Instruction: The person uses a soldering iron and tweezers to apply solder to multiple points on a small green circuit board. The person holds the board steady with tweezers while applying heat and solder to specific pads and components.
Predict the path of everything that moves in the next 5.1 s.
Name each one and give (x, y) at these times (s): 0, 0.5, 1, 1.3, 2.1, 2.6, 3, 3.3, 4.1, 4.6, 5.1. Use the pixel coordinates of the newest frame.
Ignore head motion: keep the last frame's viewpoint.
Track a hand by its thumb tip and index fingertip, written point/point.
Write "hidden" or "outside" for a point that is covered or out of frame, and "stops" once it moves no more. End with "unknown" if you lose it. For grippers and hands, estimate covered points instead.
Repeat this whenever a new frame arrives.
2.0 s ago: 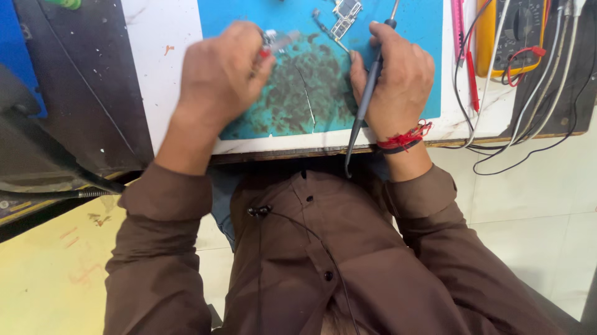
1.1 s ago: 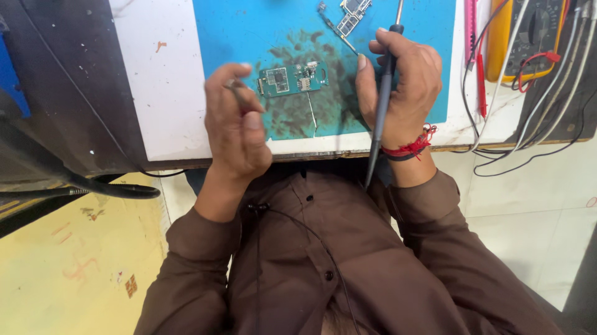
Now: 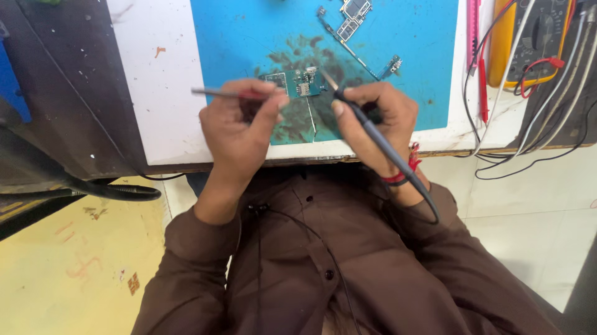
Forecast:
red and silver tweezers: (241, 94) (267, 83) (265, 82) (268, 85) (267, 83) (266, 84) (267, 83) (268, 84) (269, 83) (251, 85) (239, 86)
gray soldering iron: (373, 132) (360, 145) (358, 143) (360, 144) (362, 142) (357, 140) (359, 138) (362, 139) (359, 135) (346, 141) (342, 121)
left hand: (283, 94)/(272, 84) (295, 81)/(291, 75) (294, 80)/(289, 72) (296, 80)/(291, 69) (295, 81)/(291, 71) (298, 73)/(293, 62) (298, 75)/(293, 66) (298, 76)/(293, 68) (298, 79)/(293, 71) (284, 78)/(278, 67) (270, 71)/(265, 58)
right hand: (340, 101)/(350, 94) (328, 116)/(339, 109) (327, 114)/(336, 109) (330, 114)/(338, 108) (330, 113)/(339, 108) (326, 113)/(334, 106) (328, 112)/(336, 106) (330, 111)/(338, 105) (328, 108)/(335, 101) (318, 113)/(319, 101) (304, 113)/(329, 73)

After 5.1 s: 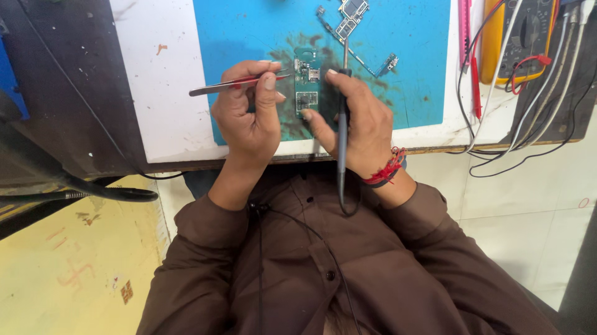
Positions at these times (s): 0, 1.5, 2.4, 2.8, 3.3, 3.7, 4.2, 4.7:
small green circuit board: (307, 82) (310, 82) (295, 80) (300, 76) stops
red and silver tweezers: (241, 83) (271, 80) (241, 82) (242, 79) (245, 87) stops
gray soldering iron: (343, 119) (349, 139) (326, 118) (360, 115) (352, 143) (347, 140) stops
left hand: (272, 68)/(267, 55) (297, 75)/(295, 71) (271, 69)/(270, 57) (275, 63)/(268, 48) (279, 71)/(275, 68) (276, 77)/(272, 73) stops
right hand: (305, 110)/(331, 71) (322, 110)/(332, 102) (321, 106)/(303, 80) (329, 87)/(340, 52) (321, 121)/(333, 115) (315, 120)/(325, 111) stops

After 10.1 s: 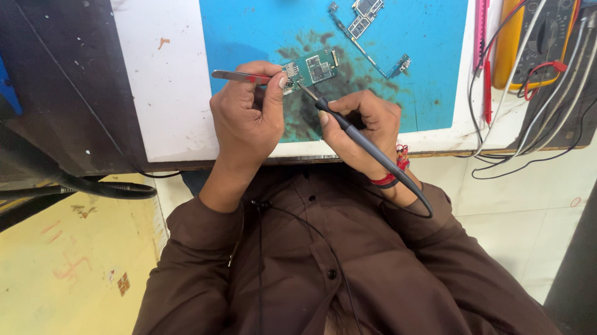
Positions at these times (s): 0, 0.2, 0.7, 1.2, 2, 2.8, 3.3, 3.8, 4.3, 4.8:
red and silver tweezers: (253, 78) (253, 79) (267, 83) (270, 84) (267, 83) (267, 83) (265, 82) (261, 82) stops
left hand: (282, 73)/(279, 72) (284, 75)/(279, 72) (294, 81)/(289, 73) (295, 82)/(291, 76) (291, 79)/(291, 73) (293, 78)/(290, 70) (291, 78)/(288, 70) (290, 77)/(285, 72) (292, 74)/(287, 69) (285, 75)/(281, 68)
right hand: (325, 113)/(335, 106) (325, 114)/(335, 108) (328, 111)/(337, 106) (328, 111)/(338, 107) (328, 109)/(338, 103) (327, 109)/(338, 103) (328, 110)/(337, 103) (324, 113)/(335, 105) (326, 114)/(337, 110) (318, 110)/(323, 91)

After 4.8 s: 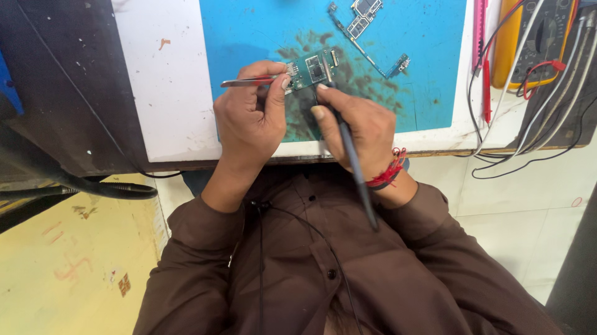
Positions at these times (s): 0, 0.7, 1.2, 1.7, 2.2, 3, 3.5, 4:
red and silver tweezers: (257, 81) (261, 81) (269, 82) stops
gray soldering iron: (347, 138) (330, 117) (357, 140) stops
left hand: (285, 75)/(281, 68) (294, 69)/(287, 62) (294, 80)/(291, 74) stops
right hand: (318, 110)/(322, 91) (305, 108)/(319, 63) (329, 113)/(340, 104) (327, 115)/(339, 110) (324, 117)/(337, 113) stops

